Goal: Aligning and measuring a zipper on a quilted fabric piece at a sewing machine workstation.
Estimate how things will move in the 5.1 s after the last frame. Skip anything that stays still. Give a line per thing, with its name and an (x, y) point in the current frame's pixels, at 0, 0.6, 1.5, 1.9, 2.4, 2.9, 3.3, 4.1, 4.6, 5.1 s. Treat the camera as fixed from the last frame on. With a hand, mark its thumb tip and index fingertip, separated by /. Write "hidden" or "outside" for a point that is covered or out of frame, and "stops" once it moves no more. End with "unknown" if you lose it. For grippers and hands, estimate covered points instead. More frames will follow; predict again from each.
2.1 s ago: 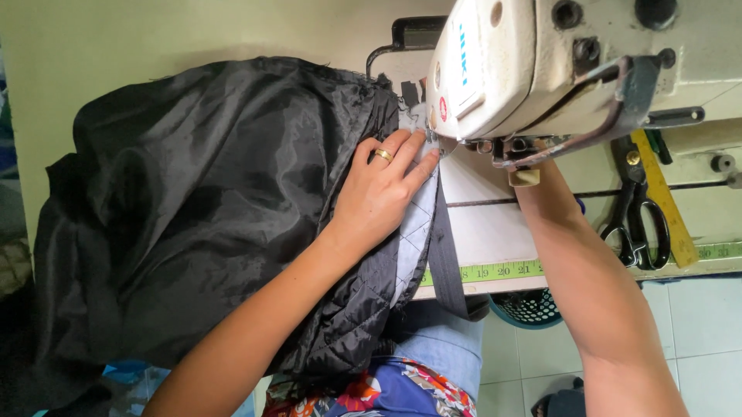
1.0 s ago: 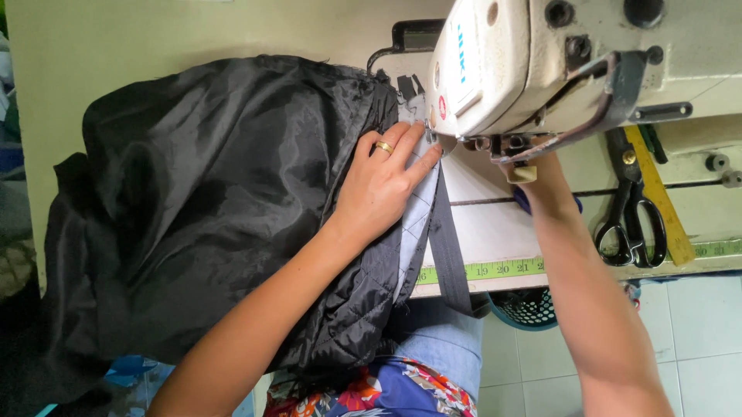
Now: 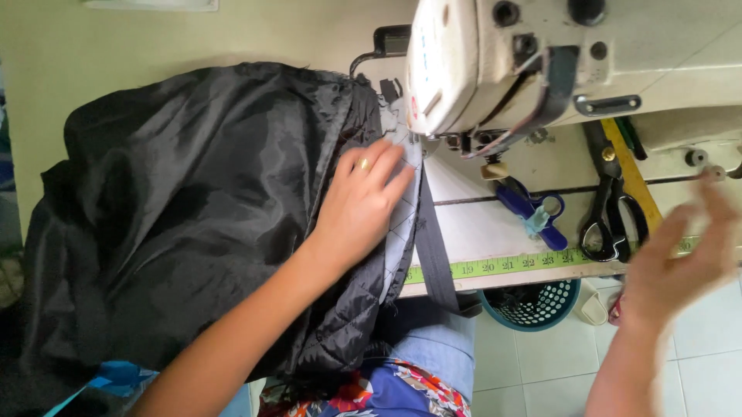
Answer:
black garment with quilted lining: (220, 220) (246, 214) (252, 215) (245, 213) (227, 204) (225, 193) (231, 180) (241, 182) (238, 191) (232, 195)
dark gray zipper: (432, 249) (439, 234) (471, 293) (447, 274) (426, 274) (427, 256) (430, 245) (433, 226) (433, 234) (433, 259)
left hand: (391, 185)/(407, 174) (422, 248)/(422, 250) (451, 271)/(451, 259) (426, 221)/(429, 200) (408, 224)/(420, 204) (406, 198)/(416, 181) (407, 181)/(414, 168) (396, 266)/(389, 271) (403, 265)/(399, 271) (411, 267)/(408, 279)

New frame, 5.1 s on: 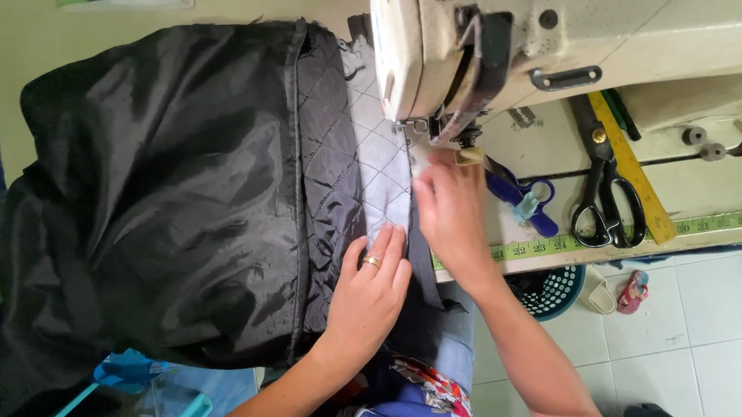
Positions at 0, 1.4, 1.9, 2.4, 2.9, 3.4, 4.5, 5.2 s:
black garment with quilted lining: (215, 197) (242, 199) (236, 196) (242, 191) (245, 191) (232, 181) (212, 159) (213, 148)
dark gray zipper: (420, 255) (433, 259) (434, 253) (436, 258) (438, 251) (419, 267) (407, 252) (408, 241)
left hand: (399, 264)/(397, 276) (428, 260)/(425, 267) (428, 257)/(419, 268) (425, 252)/(421, 265) (439, 263)/(428, 268) (408, 224)/(414, 197) (395, 186)/(400, 169) (387, 166)/(393, 158)
right hand: (420, 182)/(423, 186) (445, 291)/(434, 285) (456, 233)/(440, 220) (448, 274)/(435, 265) (449, 229)/(419, 216) (438, 248)/(409, 223) (424, 212)/(403, 196) (419, 190)/(398, 175)

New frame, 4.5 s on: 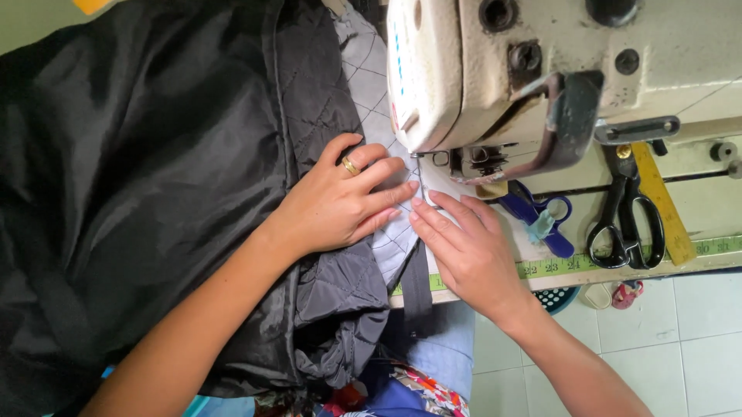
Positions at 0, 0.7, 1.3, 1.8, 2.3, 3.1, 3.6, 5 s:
black garment with quilted lining: (197, 180) (198, 168) (201, 167) (193, 180) (211, 185) (208, 189) (219, 190) (231, 192)
dark gray zipper: (415, 284) (416, 273) (421, 269) (416, 274) (427, 274) (430, 277) (428, 275) (443, 308)
left hand: (403, 211)/(408, 190) (395, 190)/(401, 178) (396, 243)/(374, 234) (378, 280)/(361, 277) (377, 276)/(372, 283) (386, 275)/(386, 286) (417, 268)/(418, 278) (434, 276)/(428, 282)
right hand: (433, 237)/(410, 217) (428, 212)/(405, 194) (429, 255)/(410, 224) (435, 291)/(416, 269) (430, 215)/(431, 200) (621, 319)/(664, 307) (446, 315)/(429, 303) (464, 298)/(450, 283)

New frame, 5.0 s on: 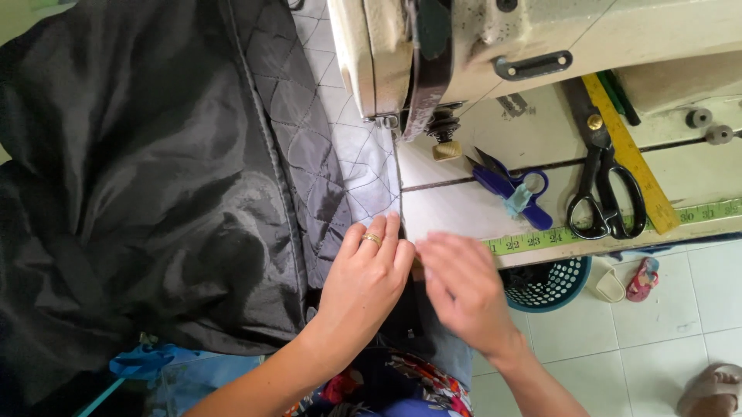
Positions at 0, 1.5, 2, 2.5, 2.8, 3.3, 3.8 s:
black garment with quilted lining: (203, 174) (182, 173) (174, 170) (165, 166) (158, 166) (154, 178) (177, 200)
dark gray zipper: (409, 278) (388, 283) (387, 268) (392, 249) (391, 238) (389, 225) (394, 240)
left hand: (400, 248)/(396, 255) (367, 233)/(376, 200) (362, 204)/(370, 177) (360, 176)/(368, 154) (349, 252)/(342, 242) (345, 304)/(334, 270) (374, 300)/(377, 305)
right hand: (429, 268)/(416, 254) (400, 244)/(382, 230) (395, 219)/(378, 207) (398, 195)/(379, 187) (393, 218)/(374, 200) (416, 290)/(410, 268) (408, 314)/(406, 298)

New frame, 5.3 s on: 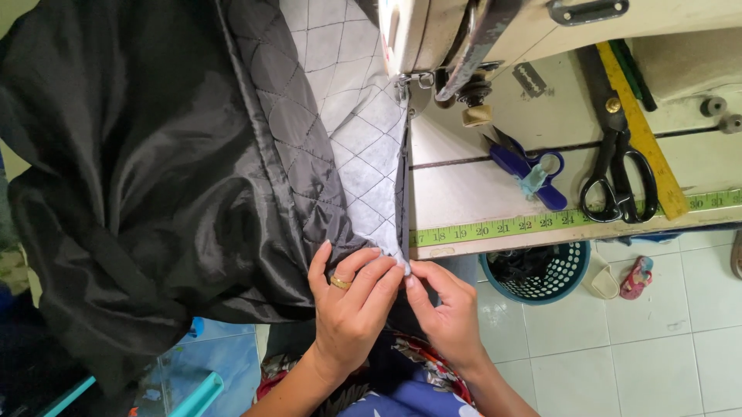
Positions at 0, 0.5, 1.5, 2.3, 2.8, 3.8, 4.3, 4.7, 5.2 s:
black garment with quilted lining: (203, 156) (203, 157) (217, 135) (212, 135) (212, 117) (207, 87) (207, 108) (209, 104) (215, 105)
dark gray zipper: (405, 197) (406, 196) (424, 189) (424, 183) (421, 166) (418, 127) (419, 137) stops
left hand: (394, 274)/(399, 269) (403, 272)/(403, 271) (417, 209)/(407, 184) (405, 206)/(414, 182) (405, 173)/(405, 158) (395, 124)/(397, 114) (408, 196)/(405, 164) (405, 175)/(408, 157) (405, 180)/(409, 167)
right hand: (411, 278)/(401, 270) (421, 267)/(409, 251) (426, 257)/(415, 249) (434, 243)/(422, 241) (430, 226)/(418, 217) (422, 179)/(413, 168) (425, 187)/(416, 167) (446, 174)/(428, 156) (441, 191)/(418, 171)

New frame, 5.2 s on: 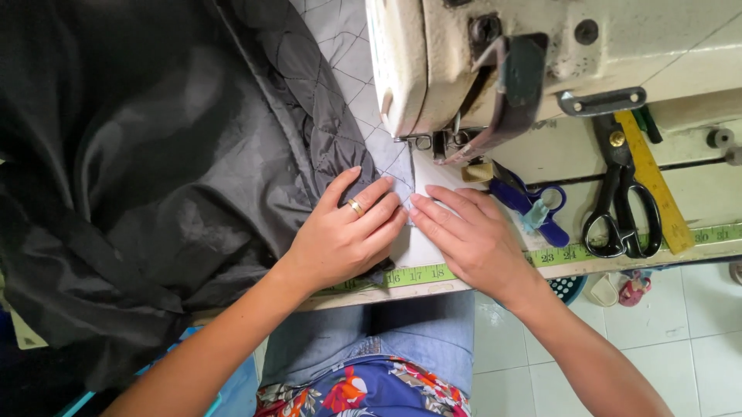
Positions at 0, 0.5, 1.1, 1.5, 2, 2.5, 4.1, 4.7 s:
black garment with quilted lining: (191, 156) (184, 150) (182, 131) (173, 125) (179, 126) (172, 120) (125, 133) (125, 183)
dark gray zipper: (413, 180) (403, 163) hidden hidden hidden hidden hidden hidden
blue thread snips: (530, 208) (530, 208) (530, 208) (530, 208) (530, 208) (530, 208) (530, 208) (500, 216)
left hand: (394, 230)/(399, 213) (383, 211)/(387, 197) (374, 178)/(379, 168) (374, 165)/(376, 151) (377, 156)/(378, 146) (373, 142)/(374, 137) (344, 232)/(351, 211) (365, 224)/(357, 222)
right hand: (433, 235)/(409, 213) (422, 216)/(401, 195) (420, 185)/(396, 164) (425, 169)/(393, 149) unknown

